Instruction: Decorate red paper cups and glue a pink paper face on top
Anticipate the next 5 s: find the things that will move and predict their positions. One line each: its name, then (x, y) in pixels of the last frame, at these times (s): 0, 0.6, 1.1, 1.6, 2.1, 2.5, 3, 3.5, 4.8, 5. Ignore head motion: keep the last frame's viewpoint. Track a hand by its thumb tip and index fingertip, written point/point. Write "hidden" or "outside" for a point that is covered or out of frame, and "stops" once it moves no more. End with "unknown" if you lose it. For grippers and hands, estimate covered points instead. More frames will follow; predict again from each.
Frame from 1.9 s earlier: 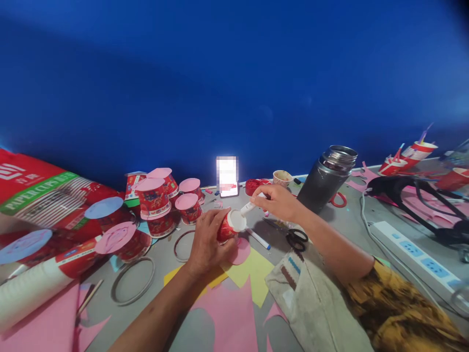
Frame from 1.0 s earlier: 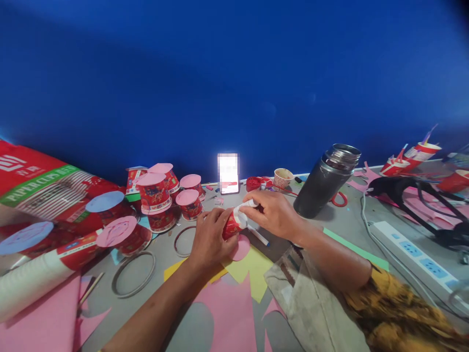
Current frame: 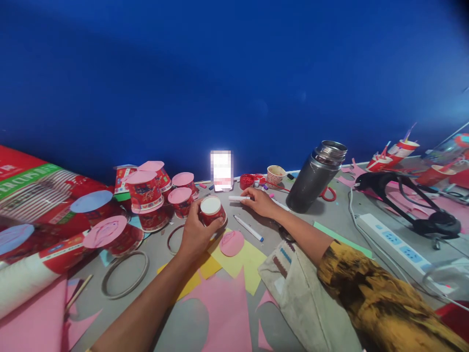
red paper cup: (212, 212) (212, 213) (213, 212) (213, 212) (213, 212) (218, 219) (223, 221) stops
round pink paper face: (232, 243) (232, 243) (232, 243) (228, 245) (222, 250) (221, 218) (219, 206) stops
left hand: (220, 216)/(210, 202) (222, 218)/(211, 202) (221, 218)/(211, 202) (222, 219)/(211, 202) (222, 220)/(211, 202) (233, 224)/(225, 203) (203, 204)/(205, 214) (215, 207)/(207, 220) stops
right hand: (242, 201)/(241, 198) (236, 223)/(239, 221) (231, 254)/(229, 228) (232, 258)/(232, 231) (232, 255)/(240, 243) (238, 215)/(242, 214) (230, 205)/(239, 207) (228, 203)/(237, 210) (225, 203)/(237, 209) (225, 199)/(235, 206)

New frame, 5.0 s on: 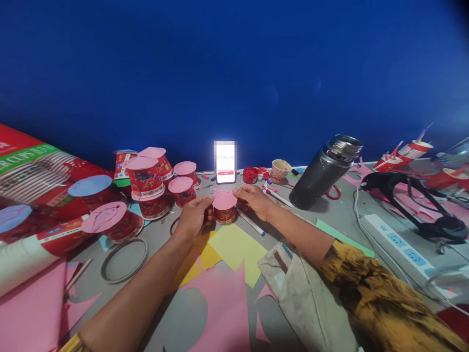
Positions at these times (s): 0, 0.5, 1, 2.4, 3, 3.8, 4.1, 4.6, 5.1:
left hand: (219, 197)/(209, 208) (220, 197)/(209, 208) (220, 196)/(209, 209) (223, 198)/(210, 209) (223, 197)/(208, 209) (217, 203)/(214, 189) (219, 200)/(222, 190) stops
right hand: (227, 191)/(237, 199) (226, 194)/(236, 199) (224, 192)/(237, 200) (225, 193)/(237, 201) (224, 192)/(237, 201) (230, 193)/(241, 199) (225, 201)/(239, 204) (228, 194)/(240, 202) (223, 201)/(237, 203)

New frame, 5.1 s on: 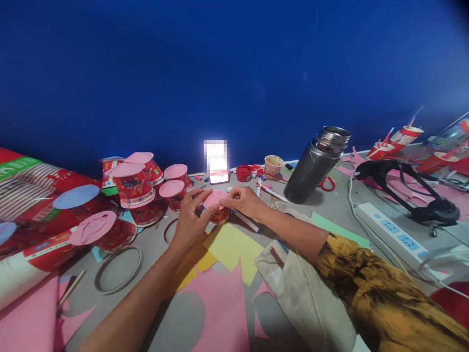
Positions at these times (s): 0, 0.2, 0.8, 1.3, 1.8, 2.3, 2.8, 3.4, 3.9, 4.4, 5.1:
red paper cup: (219, 214) (219, 214) (219, 214) (215, 216) (212, 209) (212, 211) (212, 206) (209, 200) (12, 192) (26, 152) (117, 136)
round pink paper face: (215, 199) (216, 200) (216, 200) (219, 200) (212, 199) (209, 203) (205, 203) (209, 189) (4, 173) (15, 138) (113, 123)
left hand: (216, 204)/(214, 193) (208, 200)/(210, 191) (203, 193)/(214, 192) (207, 192)/(218, 191) (222, 211)/(201, 182) (213, 214)/(198, 180) (215, 211)/(198, 185) (220, 208)/(206, 189) (57, 200)/(42, 188) (53, 156)/(38, 152) (128, 143)/(120, 131)
right hand: (216, 203)/(230, 203) (214, 203)/(230, 203) (213, 212)/(229, 206) (210, 210)/(229, 206) (227, 187)/(237, 199) (223, 205)/(223, 199) (224, 200)/(225, 198) (225, 202)/(227, 199) (226, 208)/(225, 212) (228, 211)/(227, 216) (227, 212)/(228, 219)

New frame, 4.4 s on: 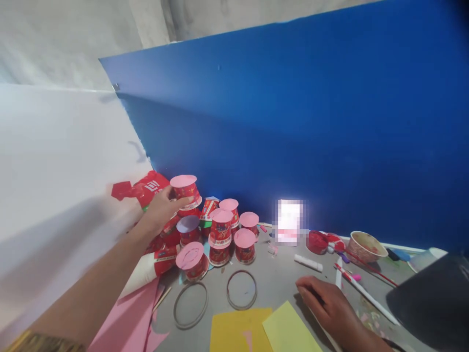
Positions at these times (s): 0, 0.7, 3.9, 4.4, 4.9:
red paper cup: (187, 194) (226, 187) (250, 210) stops
round pink paper face: (183, 181) (224, 174) (248, 198) stops
left hand: (196, 197)/(188, 190) (231, 193)/(227, 181) unknown
right hand: (299, 286)/(295, 291) (297, 287)/(296, 296) outside (325, 344)/outside (325, 348)/outside

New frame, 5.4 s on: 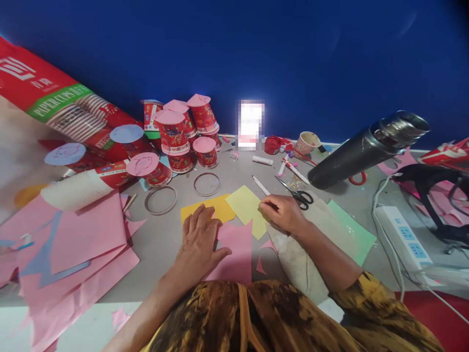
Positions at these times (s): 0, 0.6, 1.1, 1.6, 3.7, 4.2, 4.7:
pink paper sheet with cutouts: (233, 252) (213, 231) (214, 235) (205, 245) (218, 240) stops
left hand: (228, 246)/(222, 229) (203, 217)/(195, 218) (203, 216)/(198, 213) (195, 221)/(193, 221) unknown

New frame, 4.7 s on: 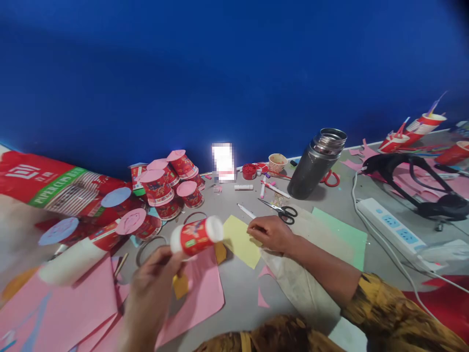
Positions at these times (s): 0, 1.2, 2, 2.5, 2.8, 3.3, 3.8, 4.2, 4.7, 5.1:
red paper cup: (196, 237) (242, 251) (216, 225) (217, 226) (215, 226) (219, 226) (219, 227) (220, 226) (223, 229) (223, 230)
white marker with red tip: (276, 190) (276, 190) (270, 186) (258, 203) (250, 214) (258, 207) (261, 215) (261, 219) (258, 228) (256, 230)
left hand: (185, 251)/(185, 257) (251, 253)/(243, 236) (211, 220)/(217, 210) (211, 220)/(220, 216) (207, 219)/(217, 216) (211, 220)/(219, 216) (210, 218)/(226, 217) (213, 220)/(224, 216) (217, 222)/(227, 219) (217, 222)/(227, 219)
right hand: (248, 233)/(246, 232) (249, 246)/(240, 230) (273, 189)/(275, 189) (255, 203)/(254, 196) (250, 218)/(245, 211) (257, 208)/(253, 206) (257, 213)/(253, 215) (250, 221)/(250, 221) (246, 230)/(244, 232) (245, 233)/(243, 234)

